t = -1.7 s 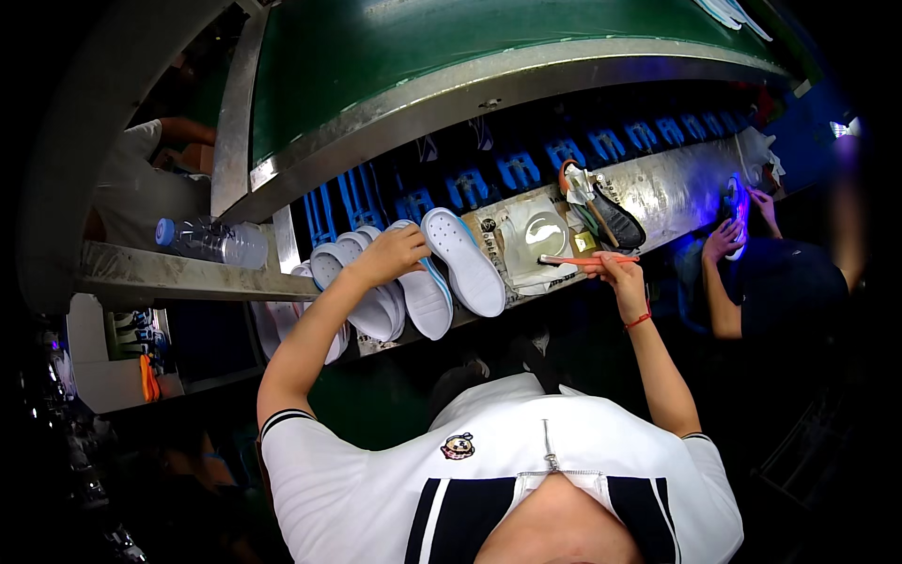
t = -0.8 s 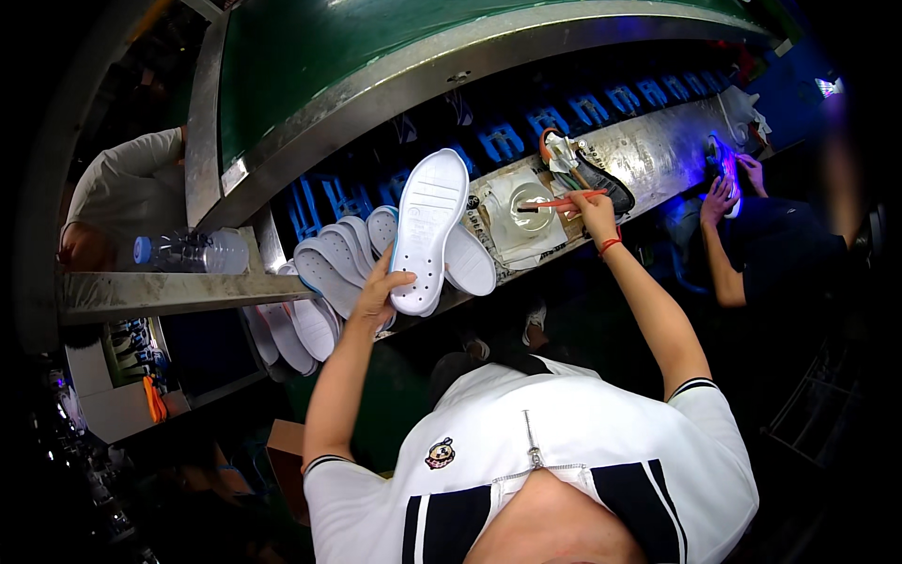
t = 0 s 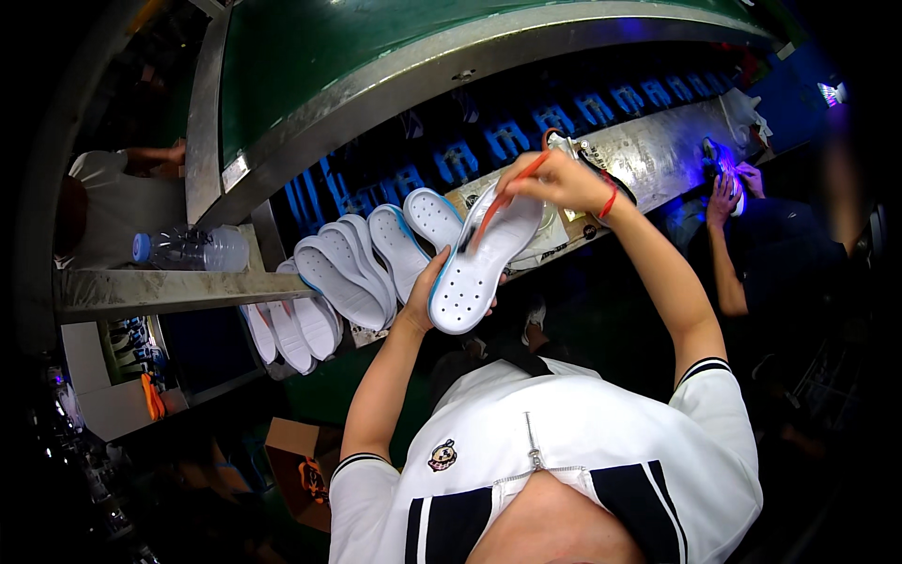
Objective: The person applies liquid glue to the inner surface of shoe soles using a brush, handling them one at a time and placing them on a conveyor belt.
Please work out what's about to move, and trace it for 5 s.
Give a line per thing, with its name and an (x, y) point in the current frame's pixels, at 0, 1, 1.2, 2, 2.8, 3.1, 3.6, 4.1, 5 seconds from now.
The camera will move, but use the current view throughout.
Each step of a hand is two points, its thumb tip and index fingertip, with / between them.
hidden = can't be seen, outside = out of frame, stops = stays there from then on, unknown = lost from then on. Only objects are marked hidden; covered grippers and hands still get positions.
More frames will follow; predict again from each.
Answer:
orange-handled glue brush: (505, 199) (553, 144) (553, 140) (525, 255) (599, 105) (598, 223) (569, 198) (562, 205) (556, 171)
white shoe sole with blue trim: (486, 254) (479, 244) (480, 250) (444, 216) outside hidden hidden hidden hidden
white shoe sole with blue trim: (440, 226) (440, 226) (440, 226) (440, 226) (440, 226) (440, 226) (447, 220) (434, 247) (485, 266)
left hand: (447, 245)/(492, 250) (441, 249)/(479, 240) (441, 252)/(484, 245) (418, 233)/(439, 209) outside (477, 198)/(492, 173) (402, 214)/(409, 195) (404, 261)/(438, 253) (448, 261)/(491, 264)
right hand: (513, 192)/(504, 191) (575, 133)/(561, 139) (569, 130)/(558, 134) (542, 239)/(529, 248) (632, 102)/(609, 97) (620, 216)/(603, 217) (580, 192)/(572, 193) (580, 196)/(571, 202) (569, 164)/(560, 163)

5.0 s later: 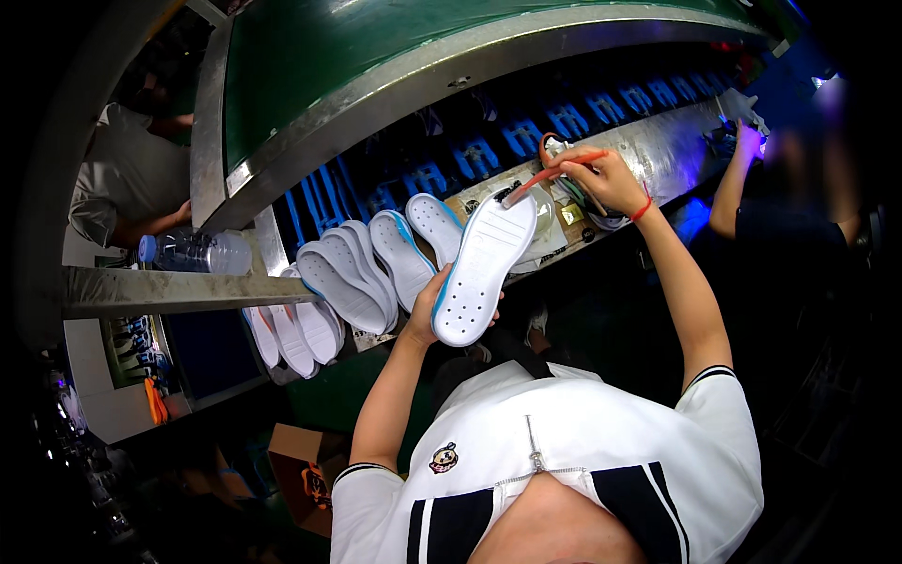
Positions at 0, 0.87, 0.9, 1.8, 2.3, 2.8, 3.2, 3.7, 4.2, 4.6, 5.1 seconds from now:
orange-handled glue brush: (552, 173) (536, 173) (542, 158) (521, 262) (539, 152) (608, 128) (595, 229) (570, 208) (564, 207) (521, 201) (532, 164)
white shoe sole with blue trim: (483, 268) (474, 243) (474, 244) (440, 218) (482, 246) (437, 94) hidden hidden hidden hidden hidden
white shoe sole with blue trim: (440, 231) (440, 231) (440, 231) (440, 231) (440, 231) (440, 231) (440, 231) (461, 241) (430, 243) (473, 259) (477, 260)
left hand: (447, 264)/(491, 267) (436, 247)/(475, 241) (439, 248)/(478, 243) (416, 236)/(434, 216) (443, 256)/(492, 248) (385, 114)/(435, 94) (488, 149)/(491, 130) (429, 211)/(437, 204) (397, 277)/(410, 241) (443, 256)/(482, 260) (444, 252)/(490, 259)
right hand: (565, 166)/(557, 165) (555, 164)/(542, 170) (558, 150)/(546, 154) (539, 259)/(531, 256) (556, 141)/(541, 145) (648, 123)/(620, 120) (616, 218)/(600, 221) (579, 205)/(573, 204) (573, 199)/(565, 204) (531, 193)/(521, 197) (542, 159)/(535, 158)

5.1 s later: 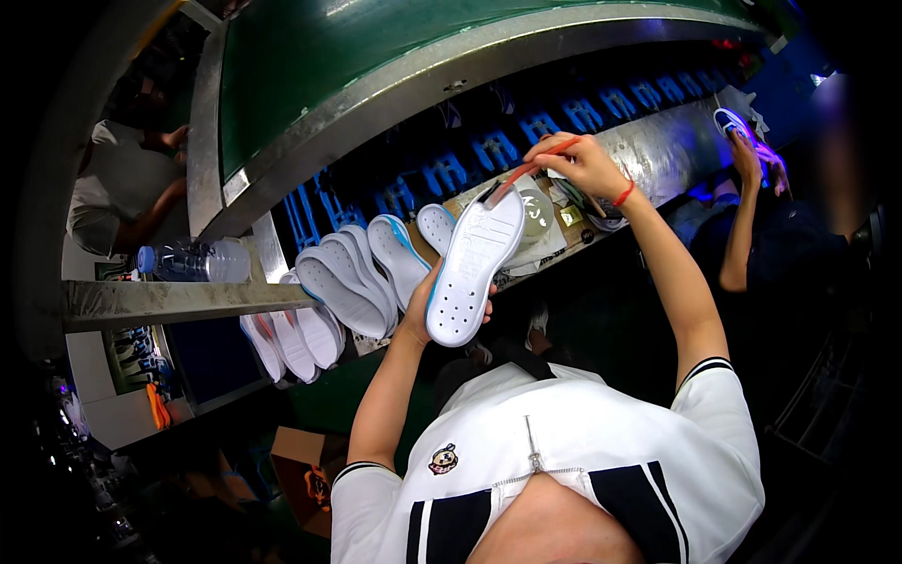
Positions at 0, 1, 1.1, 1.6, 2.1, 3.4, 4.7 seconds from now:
orange-handled glue brush: (528, 168) (532, 171) (546, 152) (520, 258) (536, 146) (576, 237) (539, 209)
white shoe sole with blue trim: (475, 265) (479, 251) (479, 252) (440, 219) (478, 255) hidden hidden
white shoe sole with blue trim: (438, 230) (438, 230) (438, 230) (438, 230) (438, 230) (457, 255) (459, 256)
left hand: (442, 257)/(488, 263) (444, 254)/(492, 252) (444, 255)/(492, 253) (412, 229)/(437, 213) (445, 264)/(487, 255) (437, 229)/(450, 219) (428, 266)/(456, 256)
right hand: (539, 163)/(532, 161) (551, 158)/(540, 161) (560, 142)/(550, 144) (534, 257)/(527, 254) (556, 134)/(543, 141) (595, 229)/(581, 232) (561, 195)/(550, 202)

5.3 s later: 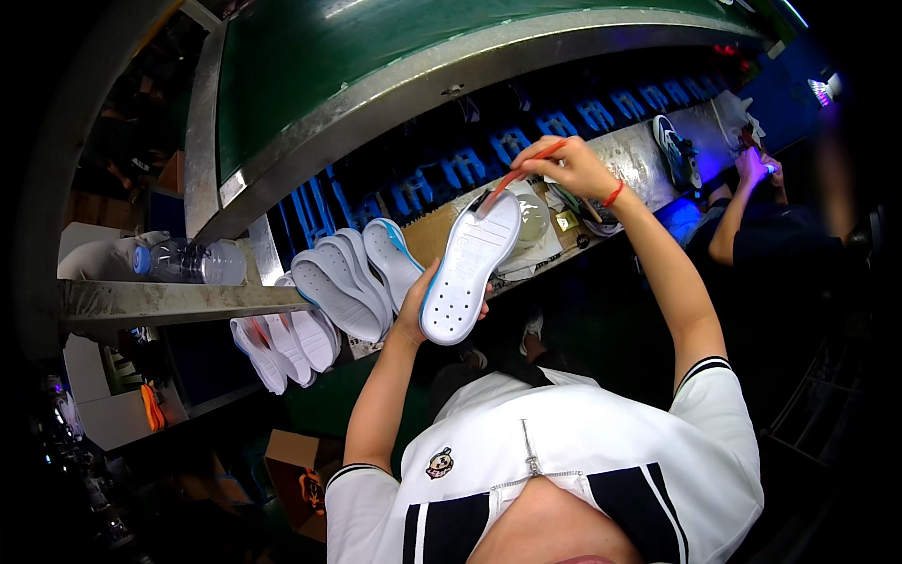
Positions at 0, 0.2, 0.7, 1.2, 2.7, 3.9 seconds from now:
orange-handled glue brush: (519, 171) (534, 174) (519, 244) (535, 168) (607, 164) (560, 227)
white shoe sole with blue trim: (471, 266) (466, 256) (455, 239) (461, 251) hidden hidden
left hand: (435, 258)/(480, 262) (433, 255)/(477, 253) (421, 243)/(455, 233) (429, 252)/(465, 242) (316, 1)/(316, 12) (308, 150)/(327, 168)
right hand: (528, 168)/(520, 166) (549, 171)/(543, 170) (530, 235)/(521, 240) (554, 166)/(547, 161) (639, 158)/(616, 157) (585, 218)/(566, 220)

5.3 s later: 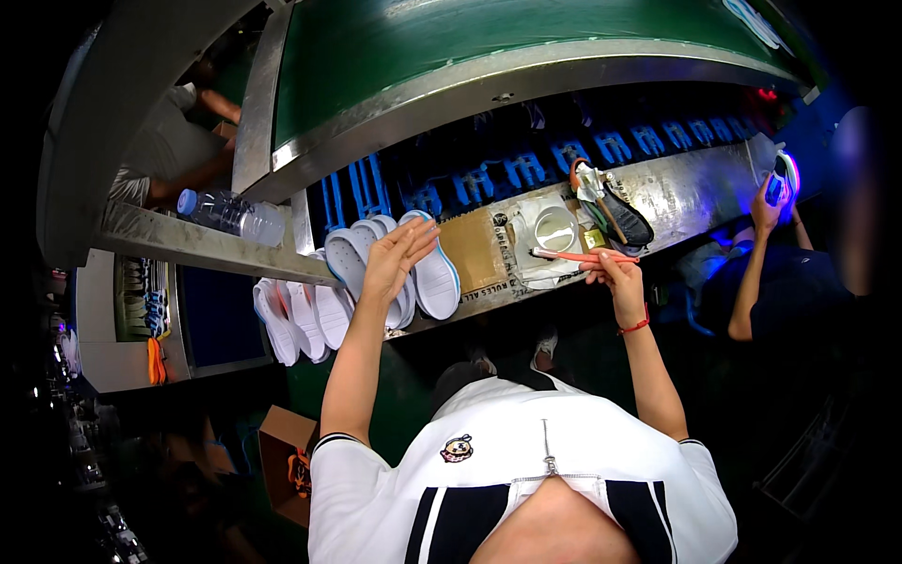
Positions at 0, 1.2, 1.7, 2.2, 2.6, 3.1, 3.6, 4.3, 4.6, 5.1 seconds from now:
orange-handled glue brush: (584, 257) (576, 227) (561, 231) (515, 236) (576, 212) (580, 208) (585, 192) (542, 256) (570, 181) (583, 205)
white shoe sole with blue trim: (431, 271) (454, 245) (483, 268) (499, 271) (493, 254) (514, 260) (509, 269) (478, 230) (500, 260) (496, 236)
left hand: (412, 231)/(421, 221) (431, 257)/(438, 236) (454, 266)/(484, 270) (471, 261)/(510, 279) (461, 255)/(501, 262) (482, 256)/(523, 270) (475, 259)/(514, 272) (449, 235)/(484, 228) (462, 257)/(510, 256) (461, 244)/(492, 235)
right hand: (604, 252)/(590, 253) (583, 223)/(579, 223) (580, 219)/(567, 226) (528, 232)/(519, 231) (588, 214)/(583, 211) (594, 204)/(583, 207) (590, 189)/(581, 187) (548, 246)/(537, 254) (585, 172)/(574, 177) (600, 206)/(592, 202)

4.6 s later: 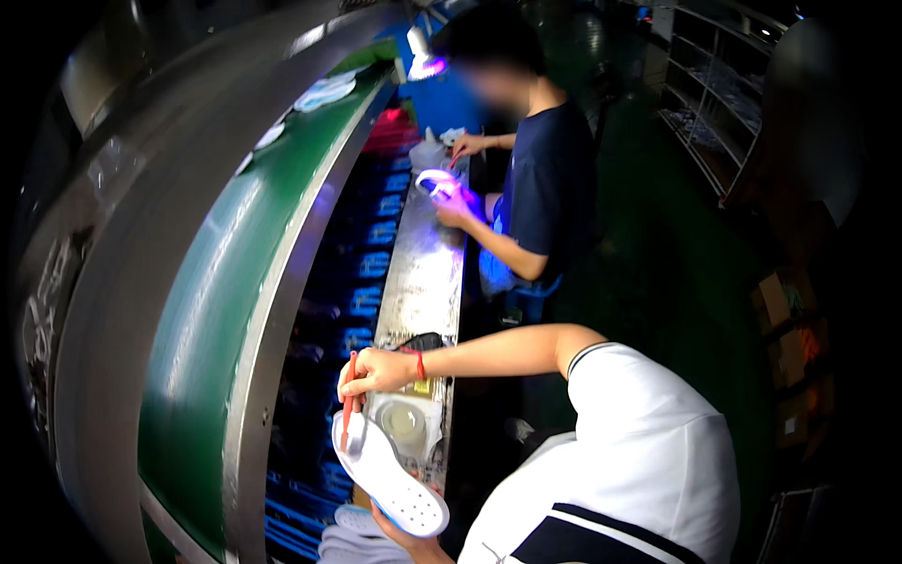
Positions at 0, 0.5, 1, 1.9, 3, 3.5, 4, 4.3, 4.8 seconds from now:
orange-handled glue brush: (348, 402) (370, 401) (418, 462) (349, 346) (422, 389) (408, 408) (428, 366) (415, 337) (425, 344)
white shoe sole with blue trim: (388, 475) (370, 466) (347, 480) hidden hidden hidden hidden hidden hidden
left hand: (368, 501)/(388, 467) (362, 494)/(369, 468) (349, 504)/(344, 480) (165, 411)/(184, 392) (283, 494)/(271, 459) (293, 453)/(243, 451) (399, 485)/(361, 475) (399, 486)/(399, 481) (348, 515)/(379, 471)
right hand: (345, 389)/(347, 395) (375, 390)/(372, 392) (418, 450)/(415, 454) (358, 323)/(351, 334) (425, 369)/(420, 380) (409, 388)/(406, 398) (434, 351)/(427, 355) (428, 320)/(424, 328) (450, 341)/(429, 340)

